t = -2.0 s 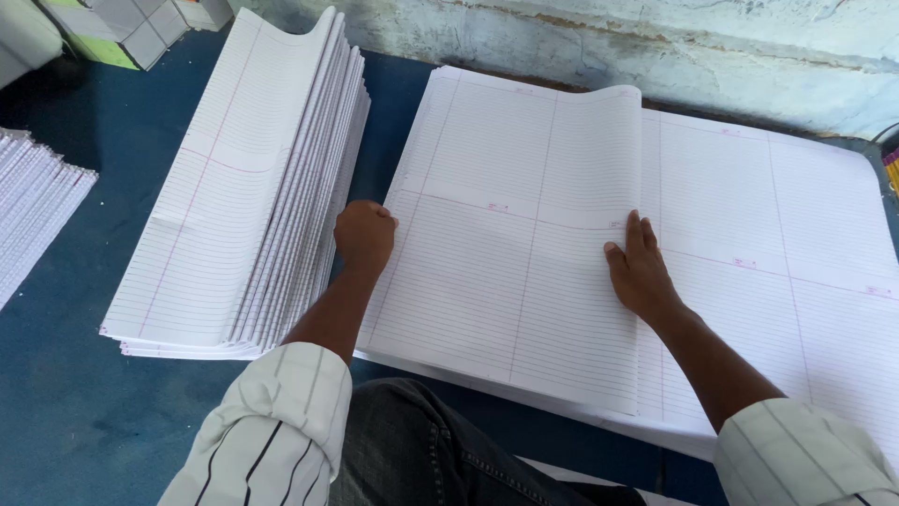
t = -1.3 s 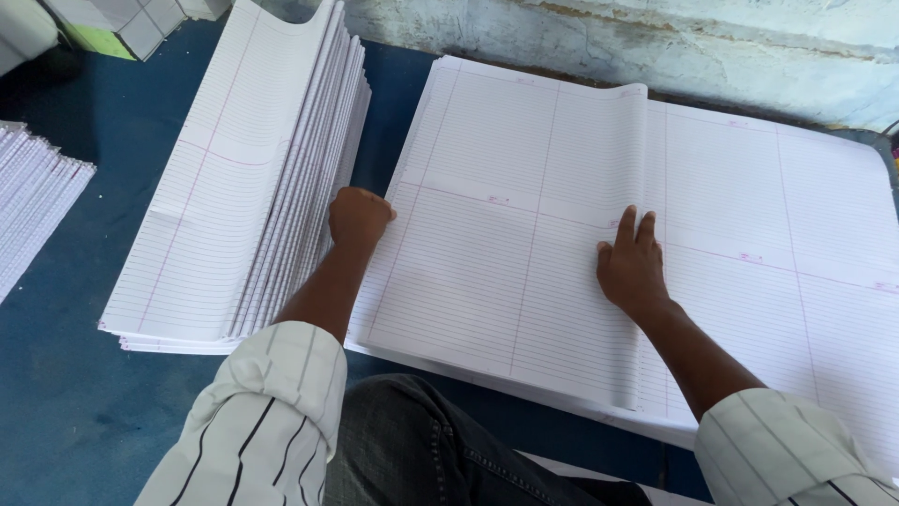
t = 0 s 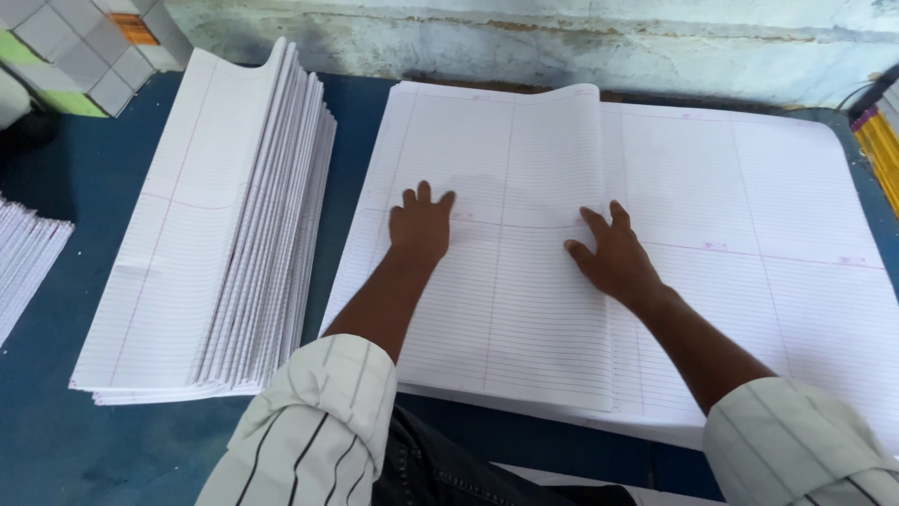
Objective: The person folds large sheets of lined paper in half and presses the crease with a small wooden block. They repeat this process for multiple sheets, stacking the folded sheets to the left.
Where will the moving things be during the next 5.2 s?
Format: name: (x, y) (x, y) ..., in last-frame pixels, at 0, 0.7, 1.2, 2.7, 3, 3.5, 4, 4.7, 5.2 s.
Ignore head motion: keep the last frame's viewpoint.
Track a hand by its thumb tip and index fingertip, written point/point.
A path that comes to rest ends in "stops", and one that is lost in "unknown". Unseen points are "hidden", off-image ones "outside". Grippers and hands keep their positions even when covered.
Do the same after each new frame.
folded lined paper sheets: (485, 232) (478, 235) (464, 231) (463, 237) (467, 236) (466, 235) (472, 231) stops
small wooden block: hidden outside outside (803, 250) (637, 242) (620, 287) (616, 233) (612, 145) (605, 116)
left hand: (436, 228)/(448, 189) (473, 265)/(464, 221) (481, 276)/(456, 222) (484, 267)/(510, 221) (487, 264)/(517, 223) (488, 268)/(518, 225) (513, 289)/(514, 223) (513, 290)/(513, 209) (509, 292)/(510, 210)
right hand: (571, 245)/(591, 211) (850, 308)/(858, 302) (890, 430)/outside (776, 254)/(761, 217) (624, 248)/(603, 214) (609, 297)/(591, 269) (611, 249)/(599, 221) (606, 161)/(604, 136) (599, 133)/(604, 108)

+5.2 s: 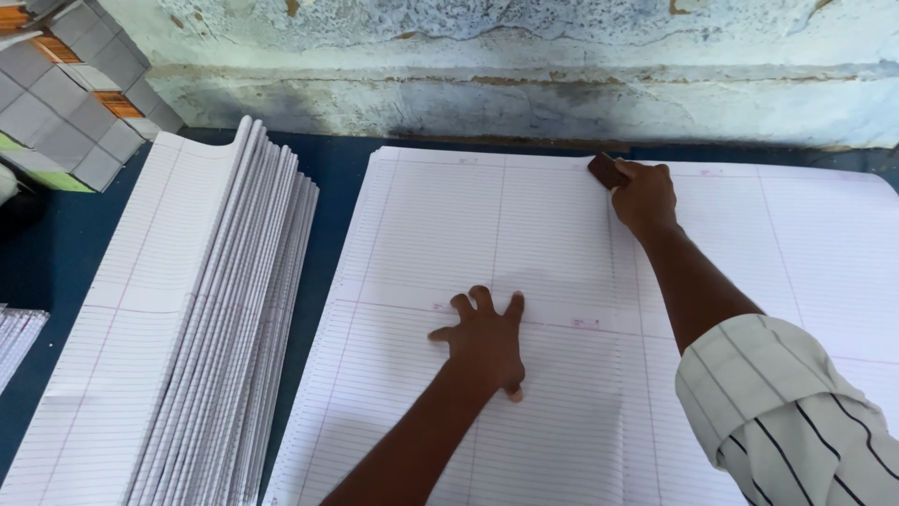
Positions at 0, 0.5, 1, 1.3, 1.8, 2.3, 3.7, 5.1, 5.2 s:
small wooden block: (621, 183) (618, 177) (632, 242) (627, 294) (634, 382) (645, 495) (789, 427) (833, 467) (833, 467)
left hand: (514, 399)/(514, 294) (513, 399)/(513, 294) (517, 398)/(516, 298) (514, 398)/(505, 305) (519, 386)/(496, 330) (521, 379)/(492, 342) (517, 380)/(488, 336) (347, 338)/(334, 320) (344, 343)/(320, 325)
right hand: (616, 191)/(620, 162) (610, 187)/(616, 158) (625, 248)/(622, 218) (619, 298)/(612, 263) (624, 377)/(605, 339) (642, 485)/(603, 444) (773, 425)/(774, 380) (600, 332)/(607, 346) (611, 331)/(613, 344)

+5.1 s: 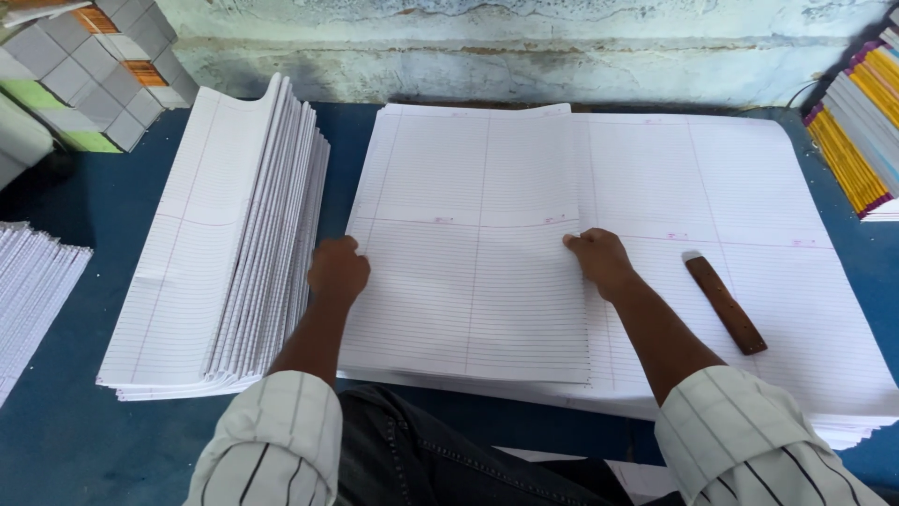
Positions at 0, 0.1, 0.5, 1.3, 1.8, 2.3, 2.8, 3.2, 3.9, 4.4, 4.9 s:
folded lined paper sheets: (468, 236) (472, 236) (510, 239) (568, 244) (545, 242) (543, 240) (532, 238) stops
left hand: (363, 258)/(351, 245) (361, 262)/(340, 250) (403, 260)/(385, 269) (472, 245)/(468, 253) (469, 254)/(465, 247) (466, 258)/(467, 251) (485, 256)/(469, 252) (480, 257)/(469, 251) stops
right hand: (564, 236)/(571, 253) (572, 235)/(576, 251) (621, 228)/(626, 238) (633, 225)/(647, 226) (601, 251)/(606, 224) (572, 251)/(594, 219) (546, 252)/(558, 220) (536, 254)/(547, 223) (541, 253)/(551, 224) (541, 259)/(549, 231) (540, 260)/(550, 231)

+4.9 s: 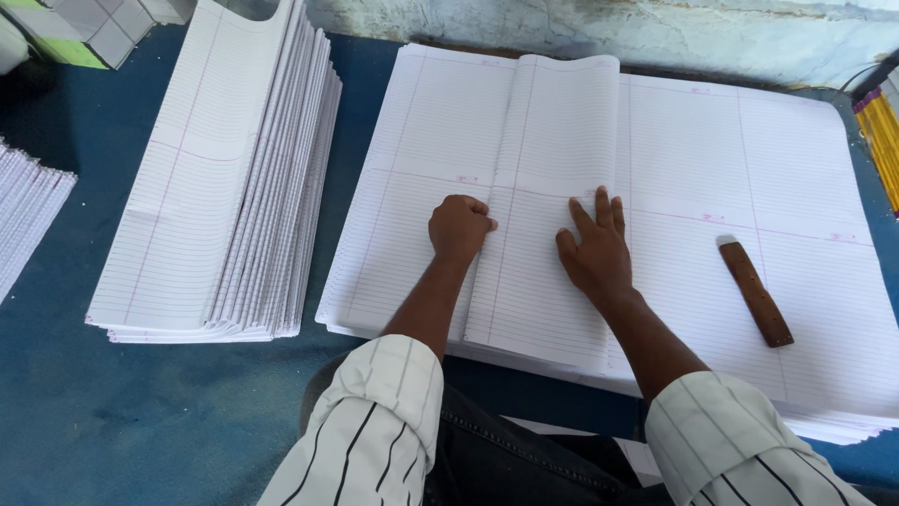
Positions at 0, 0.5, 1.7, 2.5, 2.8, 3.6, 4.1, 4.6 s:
small wooden block: (756, 292) (756, 292) (756, 292) (679, 234) (618, 231) (618, 233) (621, 174) (619, 120)
left hand: (495, 224)/(485, 215) (494, 225)/(485, 214) (501, 226)/(502, 210) (522, 252)/(529, 191) (523, 254)/(536, 190) (519, 250)/(538, 183) (518, 250)/(528, 178) (517, 250)/(527, 177)
right hand: (563, 233)/(576, 203) (561, 235)/(575, 203) (712, 242)/(733, 225) (676, 244)/(673, 234) (617, 242)/(602, 212) (614, 251)/(605, 222) (616, 190)/(609, 167) (615, 137)/(612, 113)

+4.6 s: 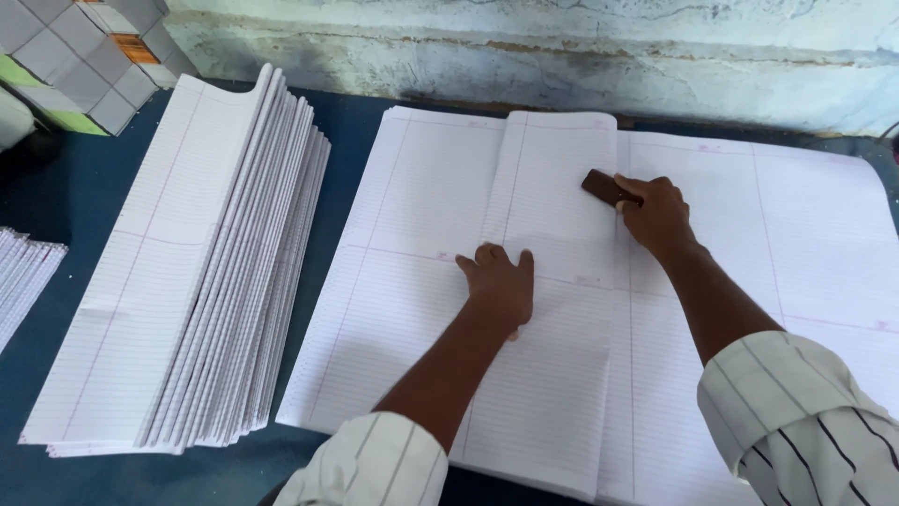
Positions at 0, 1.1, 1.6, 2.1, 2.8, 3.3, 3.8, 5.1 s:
small wooden block: (620, 197) (626, 163) (618, 226) (616, 287) (613, 415) (625, 494) (664, 453) outside
left hand: (508, 333)/(521, 251) (510, 339)/(522, 254) (509, 331)/(518, 262) (506, 320)/(503, 275) (513, 322)/(494, 276) (514, 321)/(492, 277) (512, 322)/(491, 278) (508, 320)/(486, 273)
right hand: (619, 206)/(616, 180) (625, 173)/(630, 148) (612, 232)/(612, 204) (611, 291)/(607, 259) (611, 407)/(591, 371) (626, 489)/(590, 451) (657, 444)/(633, 407) outside

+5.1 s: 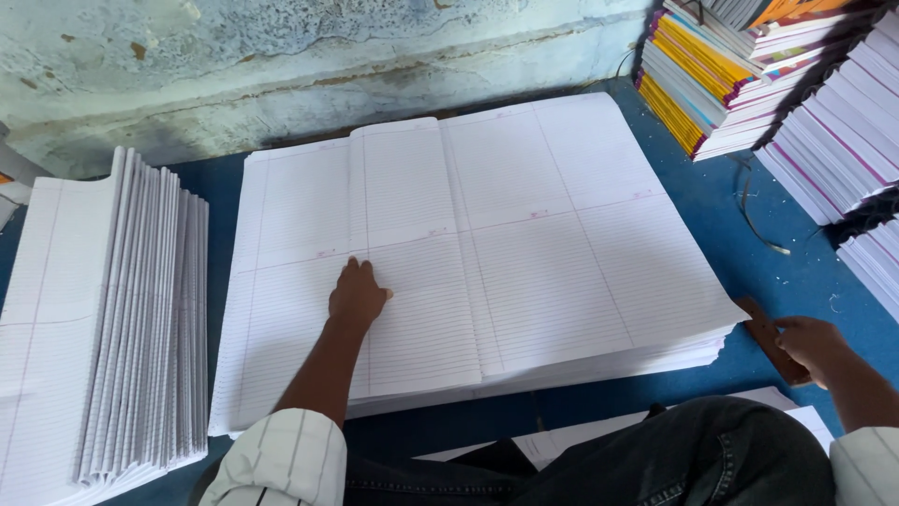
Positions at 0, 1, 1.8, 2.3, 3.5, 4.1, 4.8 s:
folded lined paper sheets: (410, 246) (410, 246) (413, 248) (407, 250) (240, 217) (16, 277) (53, 320)
small wooden block: (773, 342) hidden (756, 354) (756, 354) hidden hidden hidden
left hand: (391, 292)/(363, 263) (391, 292)/(365, 264) (393, 293)/(346, 300) (386, 292)/(356, 300) (192, 269)/(185, 253) outside (17, 383)/outside
right hand: (776, 335)/(777, 322) (632, 223)/(646, 202) (457, 282)/(480, 263) (442, 268)/(451, 267) (260, 260)/(285, 229) (10, 361)/(53, 306) (54, 402)/(82, 322)

